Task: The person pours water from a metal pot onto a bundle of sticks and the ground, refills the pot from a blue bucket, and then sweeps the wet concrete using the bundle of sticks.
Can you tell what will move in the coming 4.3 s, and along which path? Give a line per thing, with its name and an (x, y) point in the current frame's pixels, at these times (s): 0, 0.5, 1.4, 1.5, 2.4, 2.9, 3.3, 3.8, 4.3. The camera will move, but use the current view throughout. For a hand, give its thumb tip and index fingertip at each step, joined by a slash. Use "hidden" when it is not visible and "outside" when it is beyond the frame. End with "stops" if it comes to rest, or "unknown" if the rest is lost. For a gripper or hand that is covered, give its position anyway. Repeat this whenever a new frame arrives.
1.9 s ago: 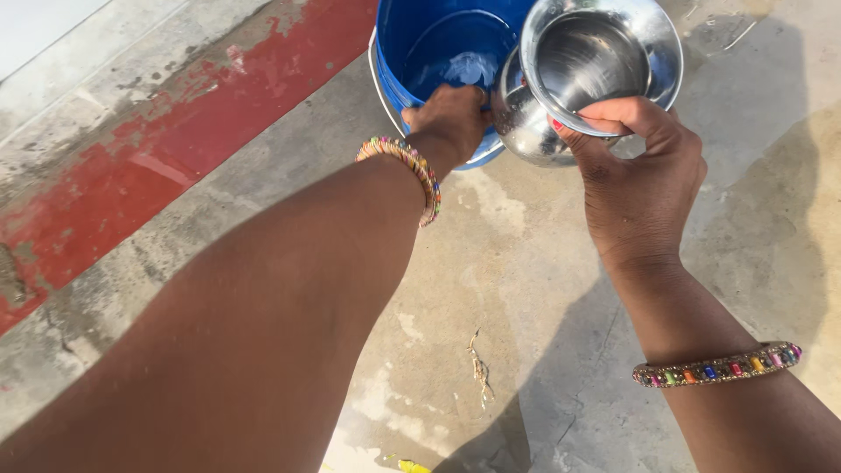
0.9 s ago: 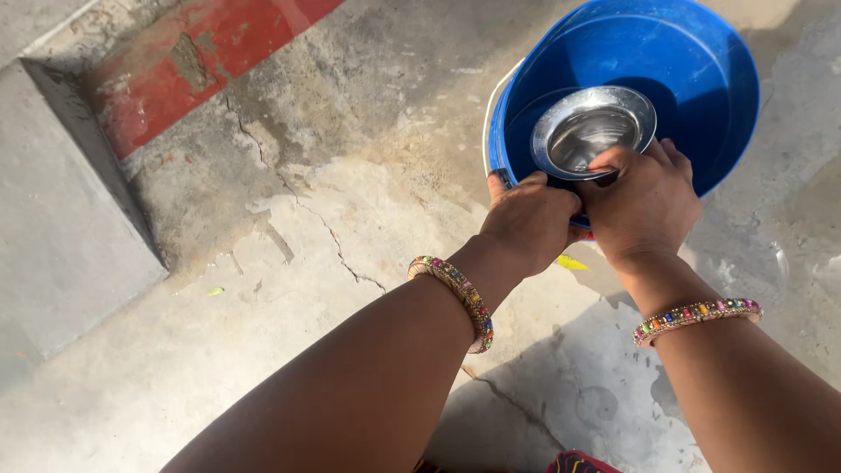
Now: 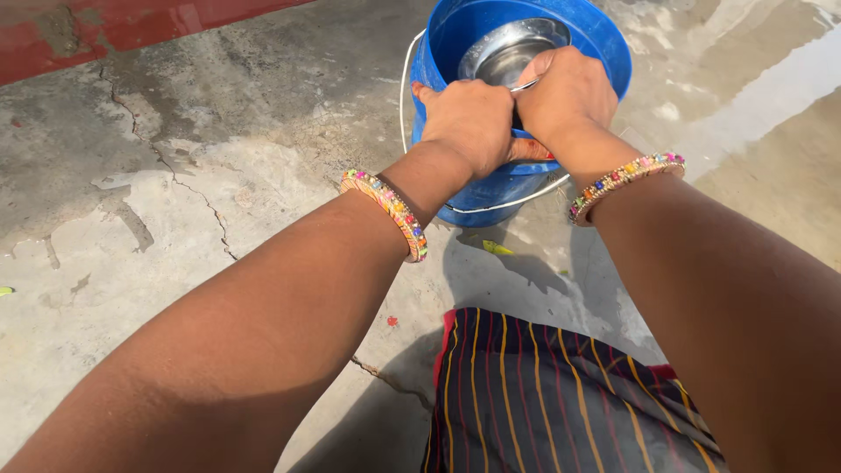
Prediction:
steel pot: (510, 56) (510, 170) (499, 136) (498, 132) outside (668, 448) (659, 436) (644, 416) (635, 410)
blue plastic bucket: (518, 105) (518, 161) (518, 173) (514, 176) (483, 254) stops
bundle of sticks (broom): hidden (826, 289) (826, 289) (826, 289) (826, 289) (826, 289) (826, 289) outside outside
left hand: (552, 166)/(506, 126) (513, 268)/(472, 180) (517, 275)/(485, 162) (515, 271)/(493, 164) outside/(693, 428) outside/(627, 451) outside/(624, 435) (629, 465)/(601, 414) (614, 464)/(587, 417)
right hand: (522, 102)/(523, 93) (499, 174)/(500, 157) (498, 174)/(508, 163) (508, 152)/(529, 144) outside outside outside outside outside

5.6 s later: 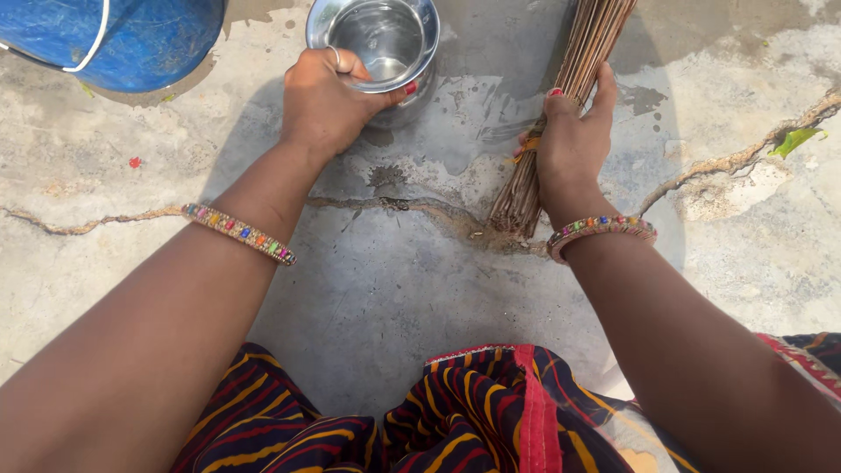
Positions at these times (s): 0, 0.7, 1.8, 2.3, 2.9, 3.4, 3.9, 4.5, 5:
steel pot: (376, 50) (588, 38) (609, 18) (628, 15) (628, 28) (621, 24) (630, 28) (626, 40) (626, 40)
bundle of sticks (broom): (573, 92) outside (769, 51) (724, 40) (738, 76) (698, 91) (785, 84) (755, 88) (806, 106)
left hand: (407, 99)/(369, 99) (590, 90)/(561, 66) (611, 46)/(578, 29) (624, 55)/(594, 32) (627, 60)/(586, 43) (621, 64)/(584, 45) (623, 65)/(590, 43) (622, 65)/(586, 32) (619, 64)/(584, 29)
right hand: (547, 101)/(595, 62) (673, 88)/(722, 64) (710, 82)/(746, 53) (681, 90)/(713, 44) (693, 129)/(733, 89) (669, 142)/(714, 110) (713, 136)/(765, 127) (705, 122)/(755, 112) (776, 130)/(781, 129)

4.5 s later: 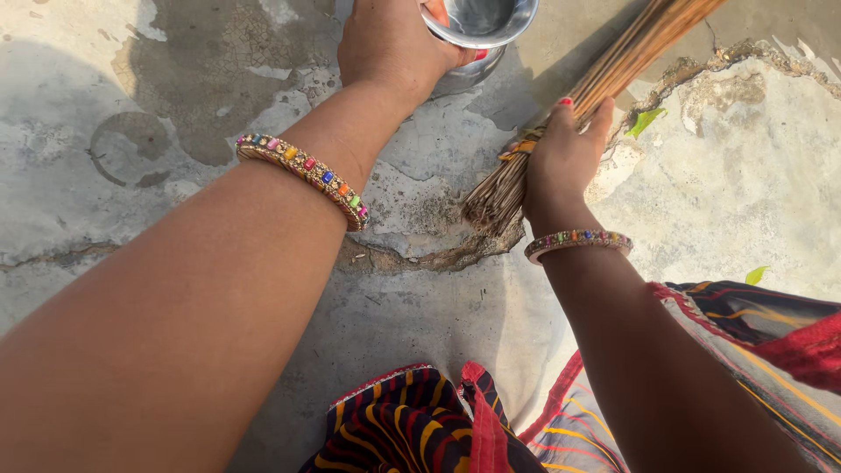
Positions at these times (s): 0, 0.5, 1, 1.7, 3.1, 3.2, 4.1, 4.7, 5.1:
bundle of sticks (broom): (598, 85) (647, 101) (560, 99) (538, 104) (574, 99) (617, 92) (601, 82) (606, 81) (544, 107)
right hand: (562, 109)/(602, 96) (621, 114)/(624, 112) (559, 111)/(563, 93) (534, 112)/(540, 93) (576, 111)/(579, 86) (608, 102)/(606, 90) (586, 90)/(600, 82) (595, 87)/(611, 83) (534, 110)/(551, 79)

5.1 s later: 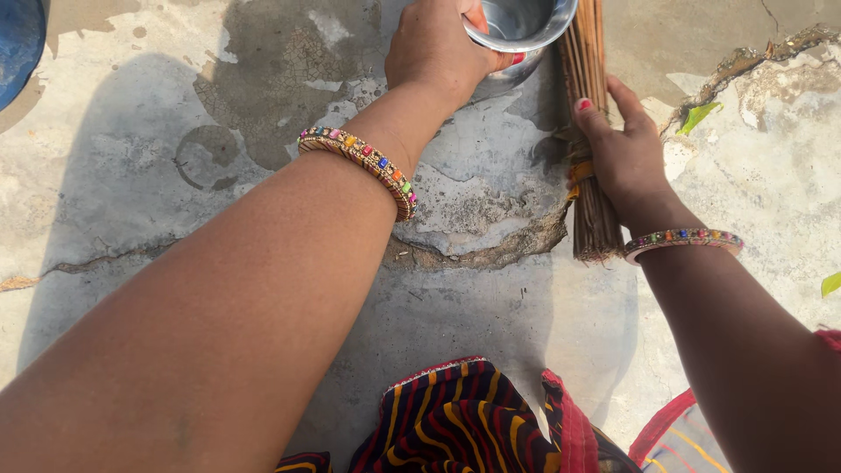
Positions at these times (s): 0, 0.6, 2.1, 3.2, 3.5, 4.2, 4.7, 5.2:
steel pot: (518, 28) (517, 25) (504, 11) (508, 10) (501, 8) (208, 24) (252, 25) (242, 49)
bundle of sticks (broom): (589, 105) (617, 90) (672, 79) (689, 69) (578, 86) (322, 63) (397, 28) (428, 77)
left hand: (516, 57)/(477, 33) (515, 55)/(478, 31) (513, 58)/(478, 37) (515, 57)/(480, 40) (505, 57)/(471, 33) (244, 25)/outside (292, 38)/outside (287, 76)/(237, 85)
right hand: (578, 108)/(596, 76) (615, 97)/(624, 73) (667, 95)/(662, 81) (673, 82)/(667, 86) (584, 107)/(589, 89) (354, 140)/(365, 57) (391, 101)/(414, 37) (436, 112)/(452, 52)

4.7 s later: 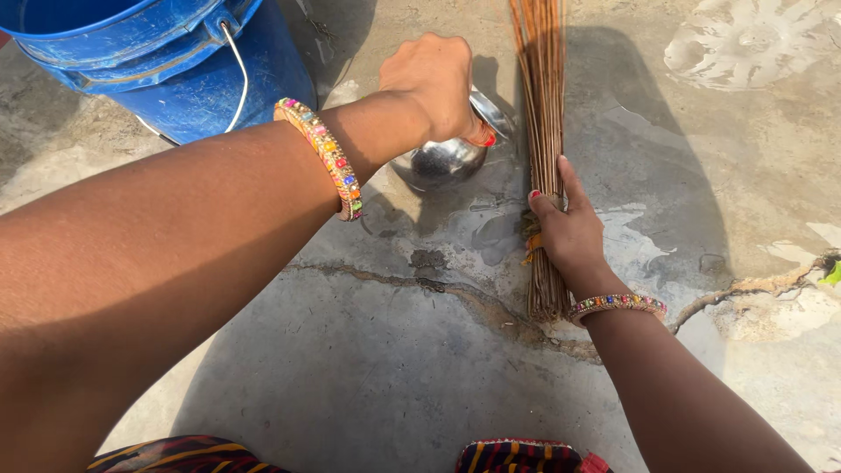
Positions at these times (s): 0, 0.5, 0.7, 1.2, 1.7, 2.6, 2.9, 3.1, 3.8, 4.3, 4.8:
steel pot: (451, 138) (446, 152) (429, 154) (454, 155) (465, 183) (750, 239) (725, 215) (701, 207) (710, 195) (702, 197) (703, 197)
bundle of sticks (broom): (545, 151) (561, 188) (711, 201) (578, 175) (671, 176) (640, 160) (610, 168) (555, 166) (553, 199) (436, 153) (479, 155)
left hand: (474, 149)/(447, 102) (468, 172)/(434, 172) (450, 175)/(420, 176) (468, 181)/(445, 176) (479, 217)/(455, 204) (615, 218)/(603, 179) (575, 236)/(577, 170) (537, 219)/(515, 153) (519, 254)/(530, 176) (433, 206)/(422, 141) (423, 215)/(447, 146)
right hand: (529, 200)/(557, 159) (563, 215)/(585, 173) (674, 218)/(726, 196) (579, 190)/(600, 147) (626, 208)/(691, 182) (720, 275)/(747, 274) (686, 247)/(723, 254) (663, 238)/(695, 243) (651, 224)/(711, 233) (641, 224)/(701, 231) (647, 224)/(696, 245)

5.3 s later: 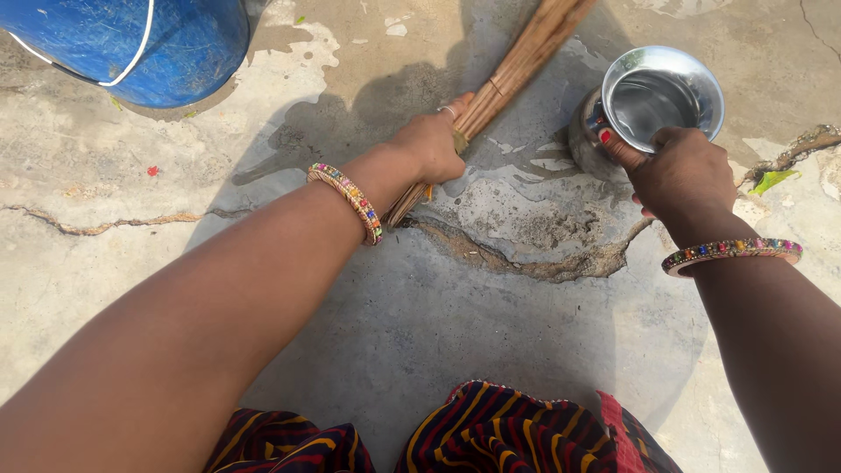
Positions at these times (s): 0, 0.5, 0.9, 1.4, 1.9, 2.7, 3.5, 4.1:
bundle of sticks (broom): (493, 99) (414, 71) (489, 84) (447, 84) (379, 74) (361, 49) (374, 28) (472, 22)
left hand: (444, 163)/(459, 92) (411, 122)/(391, 62) (418, 148)/(447, 79) (438, 140)/(422, 69) (364, 131)/(362, 54) (355, 93)/(357, 15) (378, 67)/outside (444, 66)/outside

